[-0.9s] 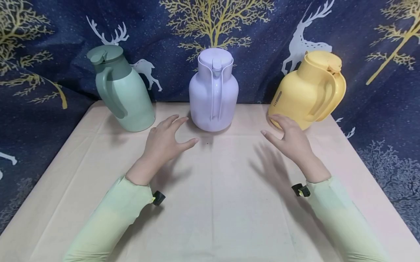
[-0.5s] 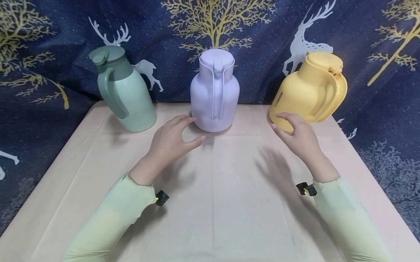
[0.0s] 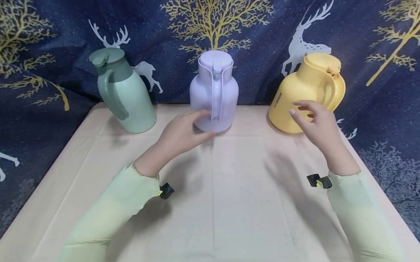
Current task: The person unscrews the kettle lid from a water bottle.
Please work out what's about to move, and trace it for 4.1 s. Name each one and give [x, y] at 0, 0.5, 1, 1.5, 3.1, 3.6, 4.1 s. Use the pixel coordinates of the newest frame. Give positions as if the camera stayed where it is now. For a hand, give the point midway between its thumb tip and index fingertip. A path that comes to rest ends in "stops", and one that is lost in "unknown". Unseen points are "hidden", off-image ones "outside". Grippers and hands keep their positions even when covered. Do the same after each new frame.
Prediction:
yellow kettle lid with lever: [323, 61] [323, 61] [323, 61] [323, 61] [324, 61] [325, 63] [327, 69]
left hand: [212, 121] [231, 102] [261, 69] [279, 59] [291, 96] [293, 100] [290, 101]
right hand: [293, 106] [323, 84] [369, 60] [376, 65] unknown

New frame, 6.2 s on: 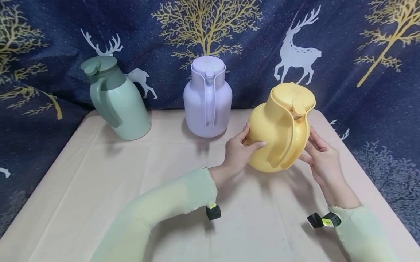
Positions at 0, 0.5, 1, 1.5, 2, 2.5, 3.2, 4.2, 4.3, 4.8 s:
yellow thermos kettle: [280, 132] [263, 136] [249, 139] [241, 143] [235, 145] [227, 150] [215, 152] [212, 153] stops
yellow kettle lid with lever: [293, 98] [274, 102] [256, 106] [249, 108] [241, 111] [231, 114] [216, 116] [213, 117] stops
left hand: [256, 131] [240, 139] [225, 145] [217, 148] [209, 151] [200, 156] [187, 159] [184, 153] stops
right hand: [305, 131] [290, 136] [276, 140] [270, 143] [263, 146] [254, 150] [243, 150] [234, 154] stops

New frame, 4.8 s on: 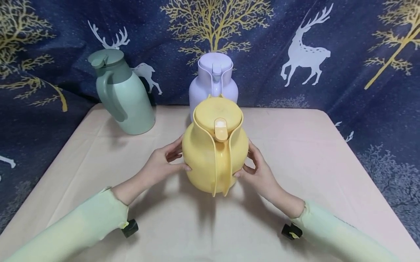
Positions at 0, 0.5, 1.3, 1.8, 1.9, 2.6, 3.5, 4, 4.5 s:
left hand: [187, 149] [194, 154] [225, 182] [226, 182] [225, 182] [225, 182] [221, 182] stops
right hand: [238, 154] [238, 154] [238, 155] [250, 134] [251, 123] [229, 112] [216, 117] stops

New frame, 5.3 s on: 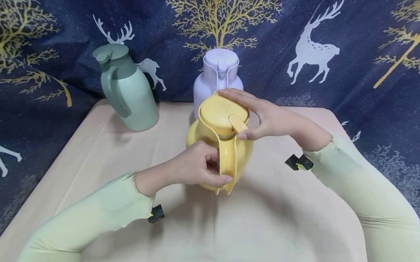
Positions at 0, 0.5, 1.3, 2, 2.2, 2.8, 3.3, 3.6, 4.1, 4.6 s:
right hand: [227, 114] [232, 114] [233, 110] [228, 112] [226, 111] [227, 111] [228, 108] [229, 109] [234, 107] [231, 110]

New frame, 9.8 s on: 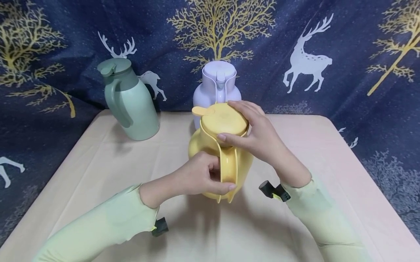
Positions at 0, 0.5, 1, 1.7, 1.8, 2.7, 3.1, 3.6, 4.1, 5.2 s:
right hand: [224, 118] [225, 119] [225, 113] [230, 118] [230, 118] [232, 107] [227, 120] [226, 118] [233, 105] [235, 115]

